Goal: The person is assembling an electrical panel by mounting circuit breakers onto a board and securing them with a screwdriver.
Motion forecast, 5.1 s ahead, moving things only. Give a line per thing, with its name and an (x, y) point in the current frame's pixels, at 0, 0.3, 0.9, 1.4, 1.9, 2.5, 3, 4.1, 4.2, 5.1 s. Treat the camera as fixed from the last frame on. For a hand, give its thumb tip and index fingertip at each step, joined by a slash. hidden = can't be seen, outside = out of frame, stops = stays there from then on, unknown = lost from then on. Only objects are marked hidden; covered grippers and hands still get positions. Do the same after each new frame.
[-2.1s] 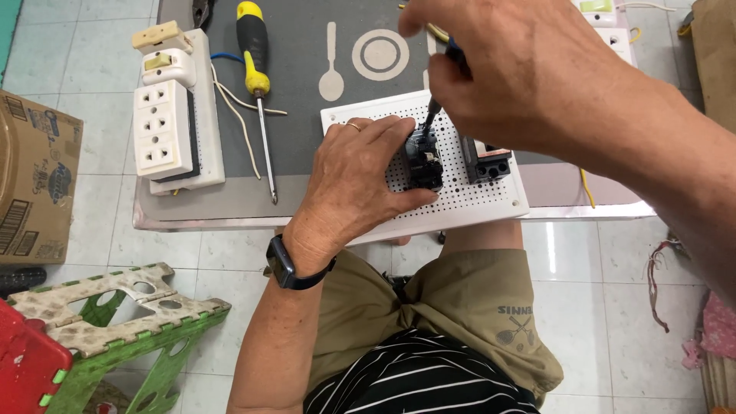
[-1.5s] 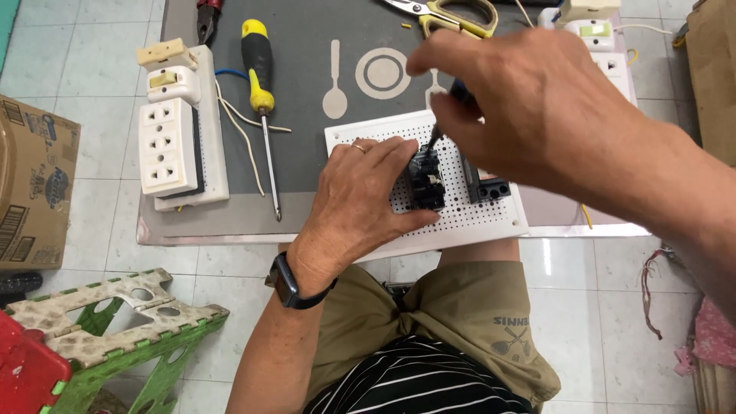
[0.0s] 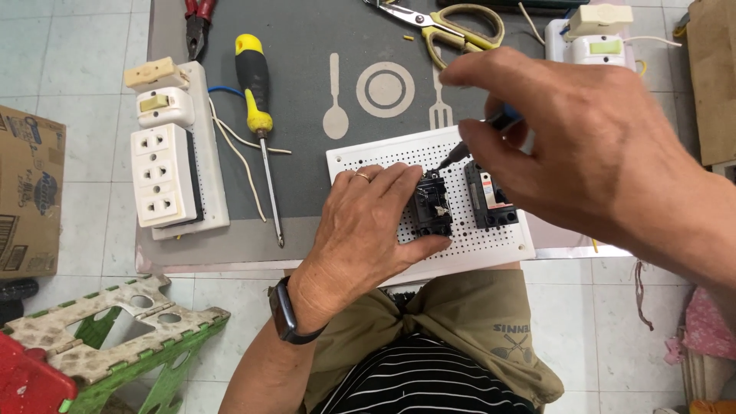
black screwdriver with blue cap: (476, 138) (471, 138) (473, 138) (477, 138) (472, 140) (484, 130) (519, 93) (566, 223) (545, 229) (481, 217)
left hand: (444, 243)/(416, 173) (444, 241)/(416, 174) (443, 242)/(417, 175) (443, 242)/(416, 174) (443, 242)/(416, 177) (445, 224)/(410, 149) (427, 136)/(416, 154) (432, 254)/(415, 184) (429, 253)/(411, 185) (421, 259)/(402, 191)
right hand: (468, 128)/(449, 78) (461, 129)/(439, 86) (457, 126)/(438, 78) (469, 121)/(448, 77) (463, 126)/(437, 80) (467, 112)/(453, 60) (514, 70)/(497, 7) (578, 179)/(594, 150) (556, 187)/(563, 165) (463, 203)/(456, 159)

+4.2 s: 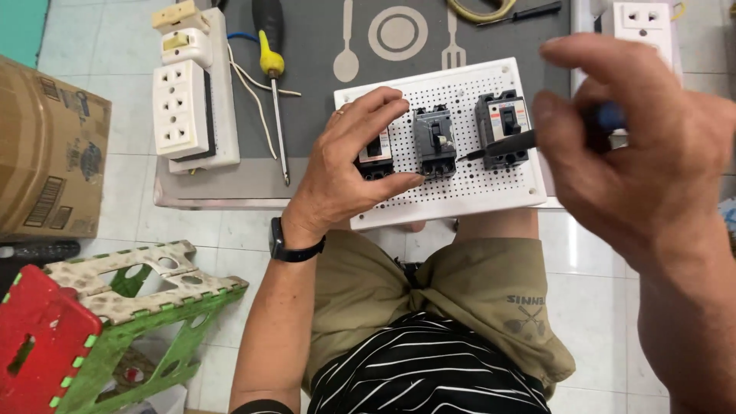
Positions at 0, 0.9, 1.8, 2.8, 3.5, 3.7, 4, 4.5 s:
black screwdriver with blue cap: (541, 136) (472, 126) (464, 135) hidden (446, 138) (464, 127) (452, 121) (440, 126)
right hand: (553, 88)/(559, 55) (453, 110)/(448, 63) (424, 112)/(427, 92) (425, 75)/(432, 115) (498, 80)/(474, 93) (477, 96)/(443, 131) (490, 77)/(473, 83) (457, 70)/(432, 96)

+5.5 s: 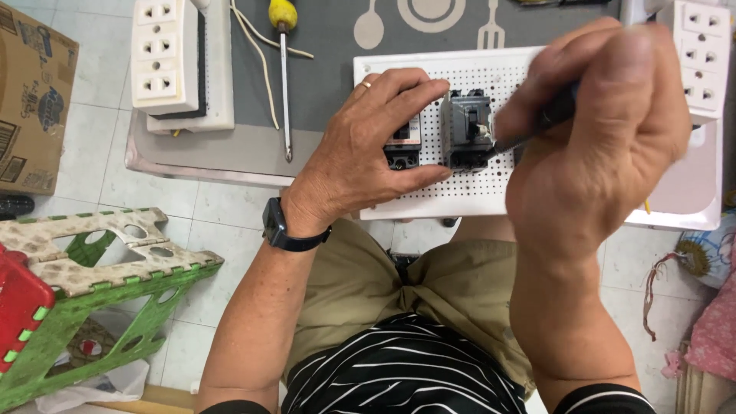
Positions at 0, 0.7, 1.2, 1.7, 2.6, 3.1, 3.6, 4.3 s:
black screwdriver with blue cap: (541, 121) (535, 138) (519, 135) (506, 135) (505, 143) (516, 133) stops
left hand: (451, 172)/(444, 84) (454, 174)/(442, 86) (447, 177)/(436, 87) (448, 179)/(432, 92) stops
right hand: (636, 39)/(556, 84) (593, 72)/(506, 65) (528, 102)/(528, 80) (525, 102)/(482, 55) (494, 94)/(494, 81) (540, 96)/(501, 46) (533, 90)/(504, 66) (534, 110)/(496, 57)

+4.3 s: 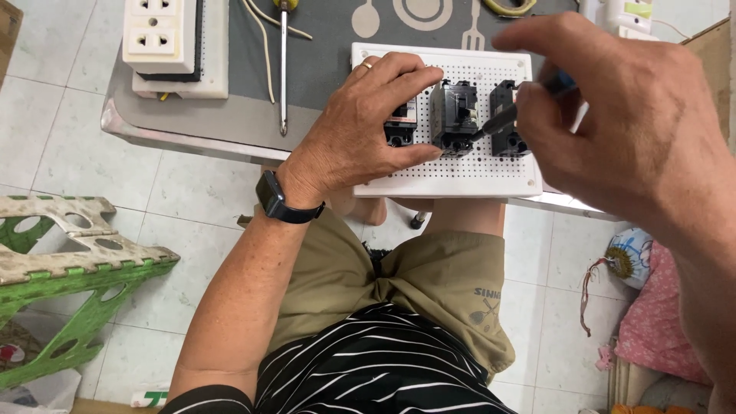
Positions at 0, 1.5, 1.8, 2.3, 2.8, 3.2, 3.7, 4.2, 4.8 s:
left hand: (444, 154)/(439, 76) (442, 155)/(440, 60) (440, 153)/(440, 64) (447, 159)/(443, 60) (444, 161)/(445, 55) (442, 156)/(436, 70) (446, 157)/(434, 46) (449, 158)/(424, 38) (447, 158)/(430, 49)
right hand: (533, 89)/(504, 42) (529, 61)/(527, 69) (531, 70)/(528, 51) (499, 98)/(509, 53) (533, 96)/(519, 53) (502, 102)/(503, 45) (532, 95)/(511, 46) (513, 85)/(517, 70) (527, 92)/(501, 45)

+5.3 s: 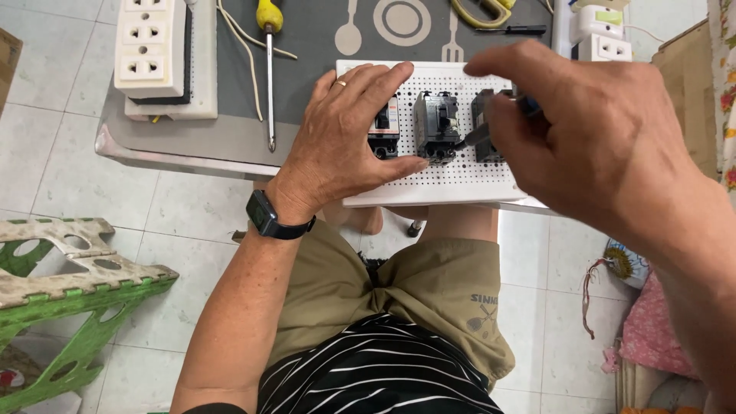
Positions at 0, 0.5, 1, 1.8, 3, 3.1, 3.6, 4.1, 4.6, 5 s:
black screwdriver with blue cap: (496, 124) (495, 121) (491, 128) (482, 116) (499, 116) (499, 116) (499, 119) (478, 128) (503, 114) (514, 118)
right hand: (504, 96)/(480, 64) (492, 113)/(477, 53) (497, 111)/(468, 76) (489, 108)/(446, 55) (485, 84)/(495, 68) (511, 90)/(480, 62) (489, 75)/(494, 69) (478, 136)/(450, 113) (517, 100)/(507, 65) (524, 104)/(522, 78)

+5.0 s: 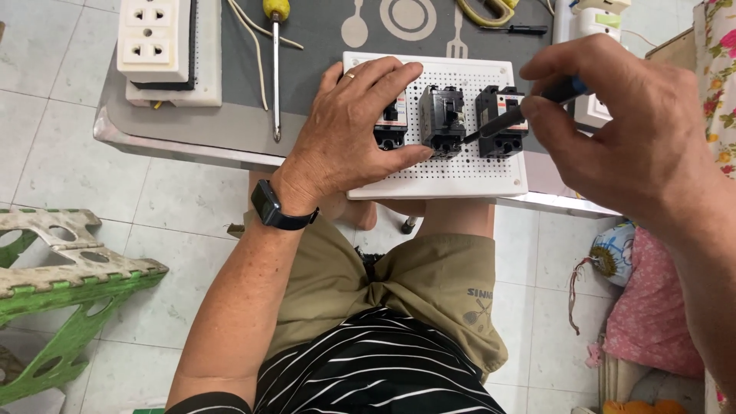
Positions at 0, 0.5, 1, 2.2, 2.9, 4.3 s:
black screwdriver with blue cap: (523, 110) (508, 99) (521, 112) (521, 87) (512, 103) (530, 140)
right hand: (533, 98)/(533, 72) (513, 71)/(500, 51) (553, 58)/(516, 23) (541, 33)/(510, 34) (500, 75)/(497, 51) (626, 117)/(582, 95)

